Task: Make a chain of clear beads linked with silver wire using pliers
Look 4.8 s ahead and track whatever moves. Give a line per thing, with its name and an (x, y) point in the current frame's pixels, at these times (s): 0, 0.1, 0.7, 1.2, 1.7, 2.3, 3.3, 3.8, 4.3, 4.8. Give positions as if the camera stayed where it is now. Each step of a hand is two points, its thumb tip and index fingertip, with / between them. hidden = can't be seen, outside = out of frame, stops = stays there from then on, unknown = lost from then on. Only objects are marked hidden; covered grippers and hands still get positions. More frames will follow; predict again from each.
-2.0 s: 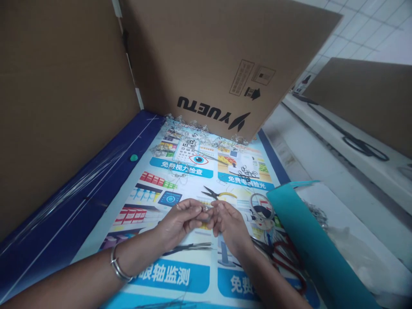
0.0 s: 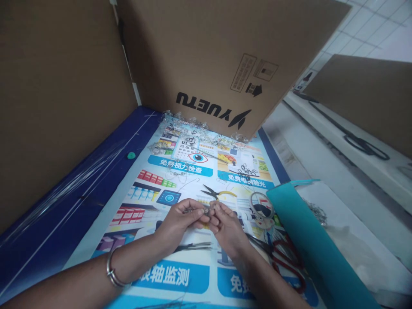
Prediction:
clear bead and silver wire chain: (209, 211) (208, 211) (207, 210) (206, 211) (202, 215) (203, 218) (203, 225) (206, 222) (204, 222) (209, 212)
left hand: (204, 210)/(203, 211) (204, 210)/(204, 211) (203, 208)/(203, 209) (201, 207)/(200, 210) (192, 197)/(207, 212) (193, 198)/(216, 210) (197, 203)/(215, 232) (196, 200)/(218, 212) (191, 198)/(213, 202) (193, 195)/(202, 198)
right hand: (217, 205)/(212, 204) (216, 204)/(212, 204) (215, 206)/(211, 204) (212, 211)/(210, 210) (213, 218)/(210, 216) (216, 220)/(213, 221) (215, 215)/(207, 218) (222, 209)/(215, 207) (215, 216)/(202, 211) (233, 199)/(222, 197)

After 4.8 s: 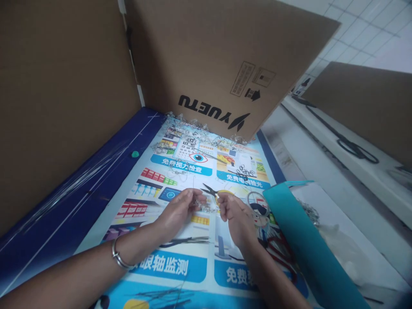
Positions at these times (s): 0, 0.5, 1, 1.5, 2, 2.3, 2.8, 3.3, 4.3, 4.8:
clear bead and silver wire chain: (207, 208) (204, 212) (204, 215) (205, 213) (206, 212) (204, 215) (202, 217) (200, 217) (203, 216) (205, 212)
left hand: (193, 191)/(202, 194) (189, 187)/(195, 190) (194, 192)/(198, 199) (202, 201)/(205, 207) (203, 205)/(205, 208) (200, 208)/(205, 208) (200, 210)/(203, 210) (198, 203)/(201, 205) (199, 196)/(203, 191) (203, 204)/(202, 202)
right hand: (230, 197)/(220, 194) (221, 198)/(215, 198) (222, 198)/(217, 196) (214, 207)/(208, 203) (214, 210)/(203, 204) (215, 214)/(203, 206) (208, 212)/(202, 210) (207, 210)/(204, 209) (212, 206)/(210, 205) (216, 204)/(214, 205)

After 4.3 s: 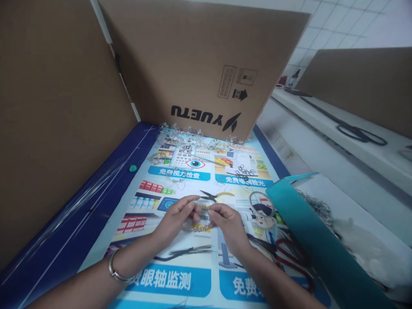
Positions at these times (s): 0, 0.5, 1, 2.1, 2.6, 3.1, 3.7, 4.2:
clear bead and silver wire chain: (201, 223) (201, 219) (200, 220) (198, 216) (201, 216) (204, 219) (202, 215) (197, 210)
left hand: (194, 203)/(200, 198) (198, 211)/(198, 209) (200, 213)/(197, 212) (201, 216)/(198, 213) (200, 216)/(197, 209) (201, 218)/(202, 208) (197, 212)/(202, 212) (192, 207)/(196, 208)
right hand: (210, 212)/(208, 212) (213, 209)/(212, 211) (213, 211)/(215, 214) (211, 211)/(212, 215) (214, 208)/(213, 212) (211, 211)/(211, 215) (221, 210)/(217, 193) (224, 210)/(222, 206)

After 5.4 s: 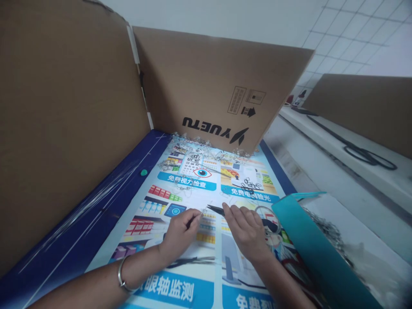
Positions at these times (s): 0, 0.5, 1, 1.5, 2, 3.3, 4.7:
yellow-handled pliers: (222, 211) (221, 212) (221, 213) (220, 216) (218, 222) (226, 214) (221, 211)
right hand: (231, 218)/(223, 205) (232, 219)/(221, 206) (228, 218)/(221, 206) (222, 221)/(219, 213) (216, 228)/(212, 223) (224, 217)/(224, 211) (208, 217)/(203, 215)

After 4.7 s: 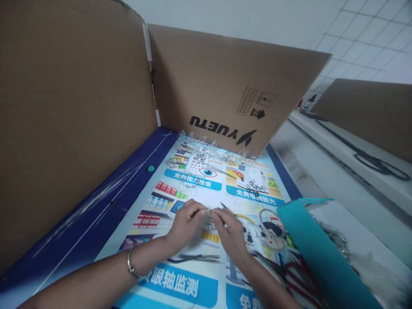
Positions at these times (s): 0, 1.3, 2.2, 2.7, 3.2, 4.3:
yellow-handled pliers: (229, 211) (228, 210) (230, 212) (232, 207) (228, 207) (220, 214)
left hand: (204, 210)/(208, 215) (204, 216)/(213, 214) (203, 209)/(207, 208) (203, 211)/(207, 207) (204, 211)/(207, 208) (202, 209)/(205, 205)
right hand: (215, 216)/(209, 214) (216, 215)/(211, 214) (233, 220)/(229, 209) (235, 212)/(229, 204) (227, 209)/(226, 199) (223, 220)/(222, 214)

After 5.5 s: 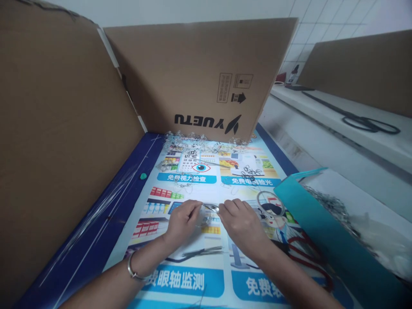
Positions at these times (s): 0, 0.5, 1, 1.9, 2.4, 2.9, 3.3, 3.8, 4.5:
clear bead and silver wire chain: (206, 216) (202, 216) (199, 216) (200, 218) (204, 213) (204, 212) (198, 207) (200, 211) (201, 214)
yellow-handled pliers: (217, 209) (212, 208) (206, 207) (208, 208) (212, 206) (215, 205) (213, 205) (209, 211) (211, 212)
left hand: (197, 208)/(203, 206) (195, 204)/(197, 206) (193, 202)/(195, 205) (194, 205)/(195, 207) (195, 203)/(200, 202) (195, 204)/(198, 208) (191, 203)/(193, 206) (193, 205)/(197, 207) (193, 207)/(199, 211)
right hand: (224, 213)/(221, 212) (218, 213)/(216, 209) (214, 212)/(211, 210) (216, 215)/(212, 217) (220, 212)/(217, 212) (216, 208)/(217, 207) (215, 209)/(215, 216) (210, 213)/(215, 222) (212, 212)/(216, 223)

